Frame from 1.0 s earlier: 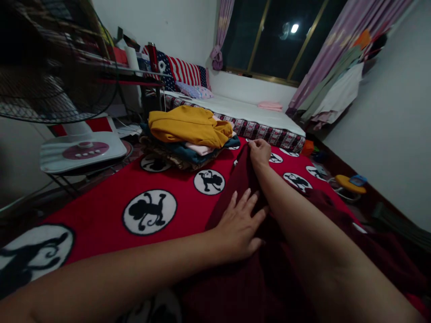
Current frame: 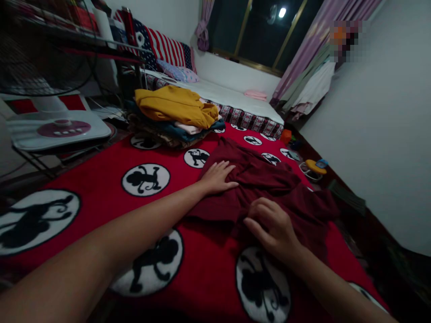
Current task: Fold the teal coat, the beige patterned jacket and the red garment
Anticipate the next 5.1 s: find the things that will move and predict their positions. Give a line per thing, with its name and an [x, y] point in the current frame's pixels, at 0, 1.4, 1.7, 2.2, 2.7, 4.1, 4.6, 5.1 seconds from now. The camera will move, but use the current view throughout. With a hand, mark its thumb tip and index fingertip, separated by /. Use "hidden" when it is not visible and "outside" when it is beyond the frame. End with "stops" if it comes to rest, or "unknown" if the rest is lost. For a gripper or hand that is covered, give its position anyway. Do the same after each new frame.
dark red garment: [266, 193] [278, 200] [275, 194] [266, 209] [268, 208] [259, 206] [249, 201] [246, 195]
left hand: [239, 184]/[236, 167] [215, 186]/[223, 185] [213, 254]/[219, 237] [230, 177]/[234, 169] [230, 178]/[234, 171] [234, 181]/[236, 171] [234, 180]/[236, 171] [235, 179]/[234, 167]
right hand: [247, 221]/[250, 219] [233, 221]/[227, 217] [237, 218]/[231, 220] [286, 190]/[279, 181] [298, 166]/[302, 164] [248, 161]/[248, 160] [227, 142]/[232, 140] [229, 135]/[230, 135]

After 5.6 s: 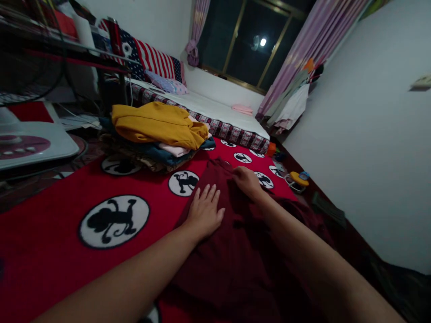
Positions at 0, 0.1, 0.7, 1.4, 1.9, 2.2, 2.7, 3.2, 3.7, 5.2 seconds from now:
dark red garment: [255, 247] [256, 241] [258, 240] [240, 244] [241, 240] [240, 239] [248, 241] [253, 254] [243, 240] [249, 241]
left hand: [223, 208]/[220, 191] [223, 208]/[220, 191] [222, 208]/[220, 192] [189, 165]/[189, 166] [189, 185]/[191, 184] [189, 181]/[191, 178] [220, 218]/[221, 206] [200, 188]/[206, 191] [191, 200]/[199, 207] [211, 192]/[209, 182]
right hand: [234, 175]/[232, 173] [261, 182]/[258, 181] [338, 211]/[335, 208] [242, 204]/[239, 194] [249, 199]/[250, 195] [246, 186]/[248, 180] [248, 210]/[247, 200] [238, 230]/[234, 224] [235, 182]/[237, 176] [224, 195]/[219, 191]

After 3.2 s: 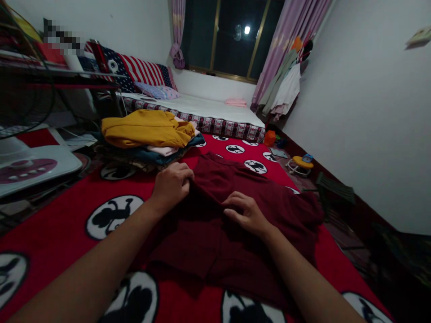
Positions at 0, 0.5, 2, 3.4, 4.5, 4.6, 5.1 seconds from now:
dark red garment: [239, 231] [235, 223] [236, 221] [239, 220] stops
left hand: [186, 180]/[193, 182] [181, 193]/[190, 198] [195, 181]/[196, 174] [217, 184]/[221, 182] [222, 181]/[227, 181] [194, 157]/[201, 157] [199, 178]/[200, 172]
right hand: [225, 212]/[222, 208] [224, 172]/[227, 166] [210, 183]/[208, 181] [265, 157]/[264, 162] [327, 130]/[305, 134] [281, 134]/[276, 132] [248, 158]/[248, 156]

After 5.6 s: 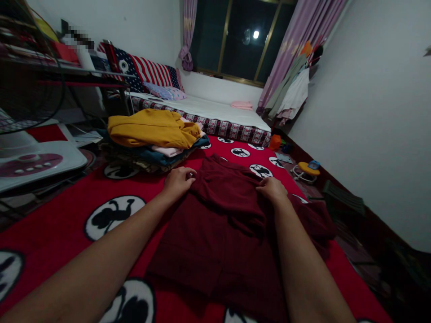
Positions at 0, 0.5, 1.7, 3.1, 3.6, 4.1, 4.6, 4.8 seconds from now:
left hand: [195, 179]/[198, 175] [202, 179]/[199, 171] [219, 170]/[217, 160] [223, 189]/[220, 186] [225, 196]/[228, 197] [213, 189]/[216, 189] [207, 188]/[214, 183] [207, 187]/[212, 183]
right hand: [257, 188]/[259, 186] [265, 184]/[266, 180] [270, 141]/[259, 141] [254, 181]/[255, 181] [245, 183]/[240, 171] [241, 160]/[238, 157] [223, 167]/[219, 163] [242, 174]/[245, 180]

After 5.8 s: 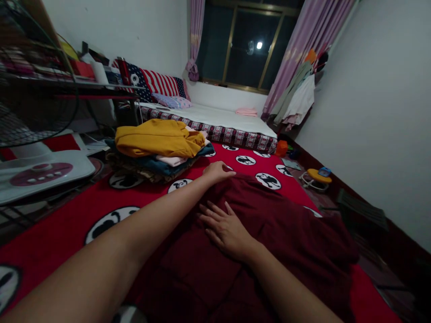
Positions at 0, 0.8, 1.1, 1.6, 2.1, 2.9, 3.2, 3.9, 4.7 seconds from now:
dark red garment: [259, 235] [248, 245] [246, 242] [247, 243] [246, 250] [262, 245] [258, 240] [252, 240] [252, 259]
left hand: [233, 176]/[228, 171] [216, 174]/[225, 170] [218, 185]/[231, 185] [225, 195]/[240, 193] [228, 184]/[232, 182] [232, 170]/[228, 174] [228, 183]/[231, 172] [225, 179]/[229, 176] [189, 240]/[214, 247]
right hand: [205, 230]/[195, 216] [242, 199]/[248, 189] [250, 204]/[246, 201] [262, 202]/[264, 191] [229, 209]/[220, 206] [232, 211]/[226, 221] [204, 241]/[186, 243] [247, 203]/[244, 203] [238, 232]/[226, 213]

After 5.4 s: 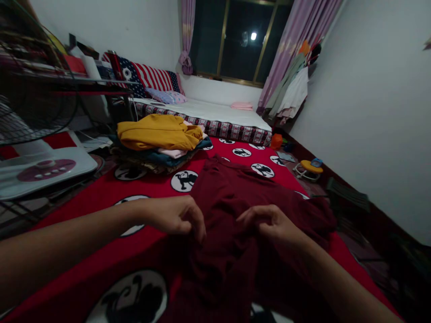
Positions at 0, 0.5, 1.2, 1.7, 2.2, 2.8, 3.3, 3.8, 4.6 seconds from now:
dark red garment: [251, 229] [251, 225] [252, 226] [247, 218] [250, 231] [248, 229] [249, 222] [250, 224] [244, 218]
left hand: [192, 233]/[200, 244] [216, 169]/[220, 168] [219, 172]/[224, 167] [165, 261]/[190, 256] [179, 305]/[197, 315] [207, 210]/[209, 201] [192, 210]/[194, 212] [231, 208]/[232, 192] [233, 210]/[232, 193]
right hand: [257, 228]/[245, 228] [247, 198]/[248, 202] [257, 202]/[254, 201] [248, 297]/[225, 271] [234, 283]/[225, 282] [244, 220]/[240, 214] [244, 242]/[238, 243] [242, 185]/[238, 182] [221, 159]/[221, 159]

